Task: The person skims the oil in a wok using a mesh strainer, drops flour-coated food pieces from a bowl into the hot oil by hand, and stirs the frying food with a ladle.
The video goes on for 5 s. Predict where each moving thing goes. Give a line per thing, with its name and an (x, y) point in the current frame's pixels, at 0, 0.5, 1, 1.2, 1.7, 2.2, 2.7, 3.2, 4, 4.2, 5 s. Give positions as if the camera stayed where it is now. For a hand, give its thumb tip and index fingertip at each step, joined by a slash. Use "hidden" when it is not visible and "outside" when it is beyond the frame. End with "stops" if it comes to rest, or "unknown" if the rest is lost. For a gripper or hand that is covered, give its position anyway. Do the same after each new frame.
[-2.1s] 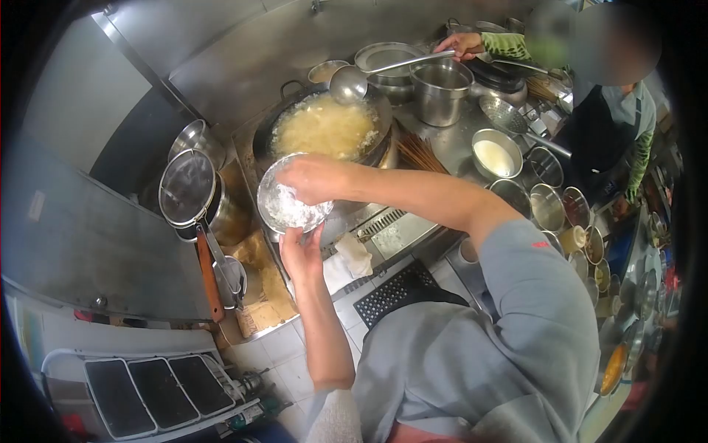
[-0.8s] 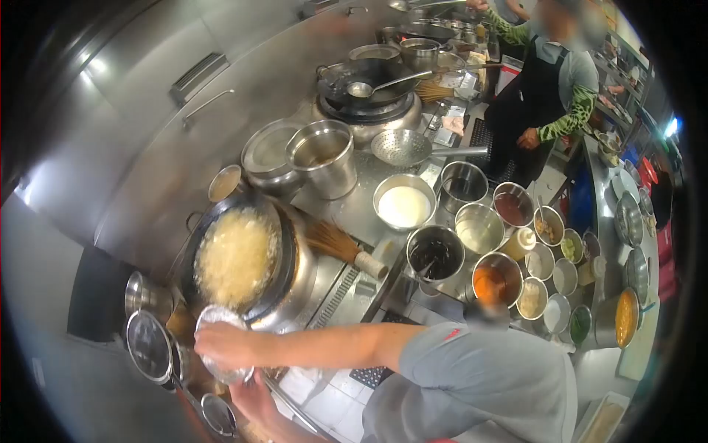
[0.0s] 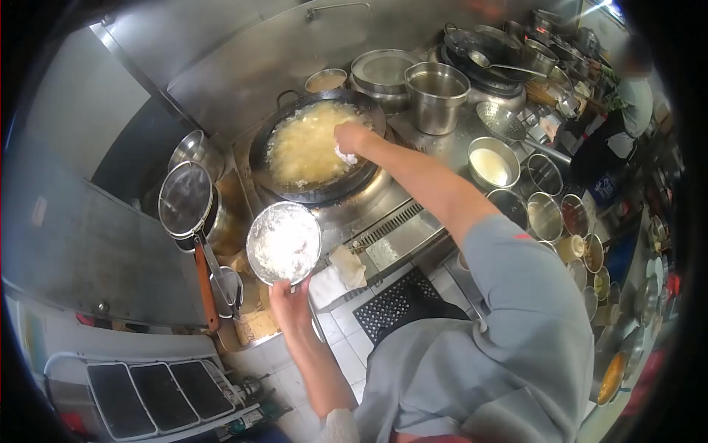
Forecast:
metal bowl of flour: (283, 243) (298, 228) (295, 225) (294, 219) (289, 213) (290, 211) (290, 233) (293, 218) (286, 230) (287, 232) (312, 218)
left hand: (286, 281)/(281, 266) (298, 264)/(290, 246) (299, 261)/(291, 244) (296, 252)/(288, 237) (287, 248)/(283, 233) (290, 249)/(285, 234) (286, 274)/(285, 257) (291, 255)/(284, 236) (286, 268)/(277, 253) (286, 270)/(279, 251) (305, 257)/(298, 238)
right hand: (344, 141)/(341, 138) (298, 198)/(288, 195) (316, 223)/(306, 212) (305, 212)/(291, 201) (314, 137)/(314, 139) (299, 228)/(290, 223) (305, 240)/(304, 232) (309, 213)/(300, 215) (313, 129)/(313, 129) (287, 119)/(279, 119) (316, 235)/(306, 234)

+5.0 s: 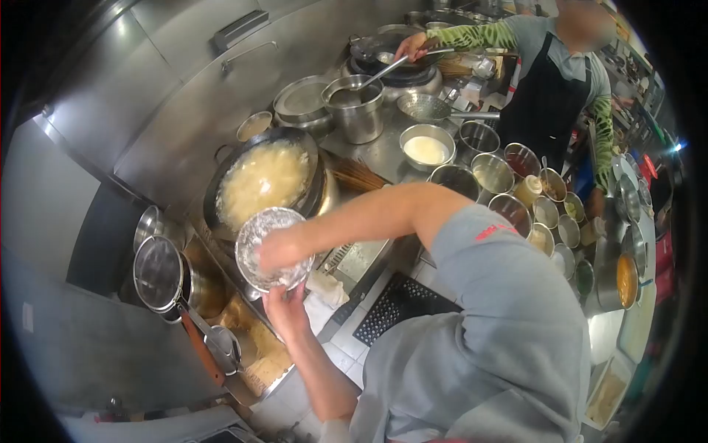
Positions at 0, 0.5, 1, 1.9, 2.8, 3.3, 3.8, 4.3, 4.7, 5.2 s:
metal bowl of flour: (274, 250) (266, 249) (261, 251) (293, 253) (259, 257) (247, 266) (251, 289) (305, 270) (348, 269) (414, 267)
flour-coated food piece: hidden hidden hidden hidden hidden (258, 273) (216, 220) hidden hidden hidden
left hand: (280, 286)/(268, 272) (278, 283)/(264, 269) (273, 284)/(263, 271) (291, 290)/(292, 278) (272, 285)/(265, 275) (264, 292)/(256, 283) (270, 314)/(265, 308) (316, 303)/(311, 296) (355, 307)/(348, 298) (397, 301)/(393, 286)
right hand: (283, 264)/(274, 267) (273, 246)/(261, 247) (229, 188)/(221, 189) (288, 264)/(286, 262) (275, 258)/(272, 260) (261, 272)/(253, 268) (206, 210)/(210, 206) (320, 257)/(309, 254) (365, 278)/(358, 280) (427, 263)/(421, 260)

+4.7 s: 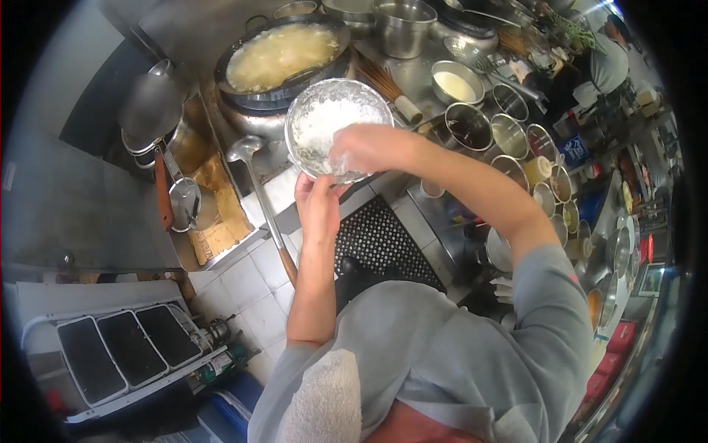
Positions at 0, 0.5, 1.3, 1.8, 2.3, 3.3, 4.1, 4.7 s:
metal bowl of flour: (338, 130) (401, 166) (547, 345) (555, 357) stops
mesh strainer with wire handle: (152, 110) (152, 110) (152, 110) (152, 110) (152, 110) (265, 44) (244, 35) (281, 48)
left hand: (330, 174)/(327, 163) (374, 194)/(376, 178) (535, 347)/(536, 348) (412, 249)/(412, 241) (178, 180)/(184, 178) (249, 87)/(245, 87) (213, 92)/(212, 87) (258, 107)/(254, 98)
right hand: (352, 150)/(344, 149) (419, 165)/(413, 160) (552, 375)/(553, 369) (561, 308)/(562, 296) (496, 202)/(493, 189) (488, 172)/(483, 163) (471, 160)/(466, 152) (477, 163)/(473, 155)

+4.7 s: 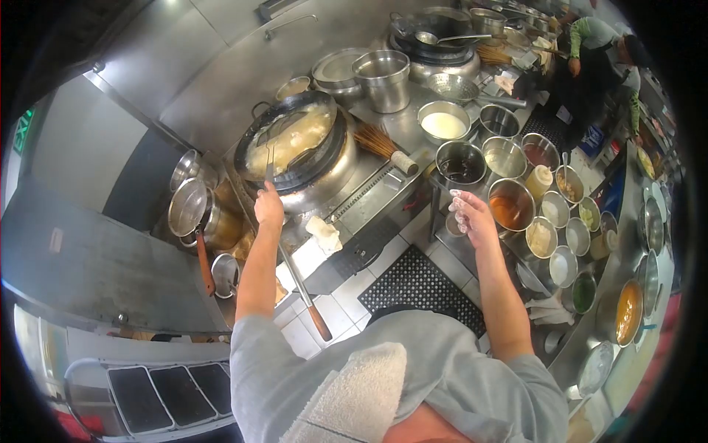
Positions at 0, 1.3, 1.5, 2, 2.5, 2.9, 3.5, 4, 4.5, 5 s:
long steel ladle with wooden handle: (295, 275) (253, 243) (294, 177) (369, 136) (374, 123) (355, 72) (349, 67) (371, 110) (347, 78) (349, 69)
left hand: (270, 191)/(265, 184) (315, 311)/(310, 315) (342, 252)/(334, 251) (405, 164)/(397, 164) (408, 141)/(402, 142) (379, 86)/(377, 88) (354, 58)/(352, 62) (395, 110)/(393, 112) (373, 91)/(369, 92) (357, 62)/(357, 65)
right hand: (457, 199)/(453, 193) (386, 168)/(382, 166) (388, 157)/(385, 156) (413, 127)/(408, 125) (421, 104)/(418, 104) (414, 103)/(410, 103) (397, 95)/(395, 96) (369, 121)/(371, 122) (380, 112)/(379, 116) (384, 114)/(384, 116)

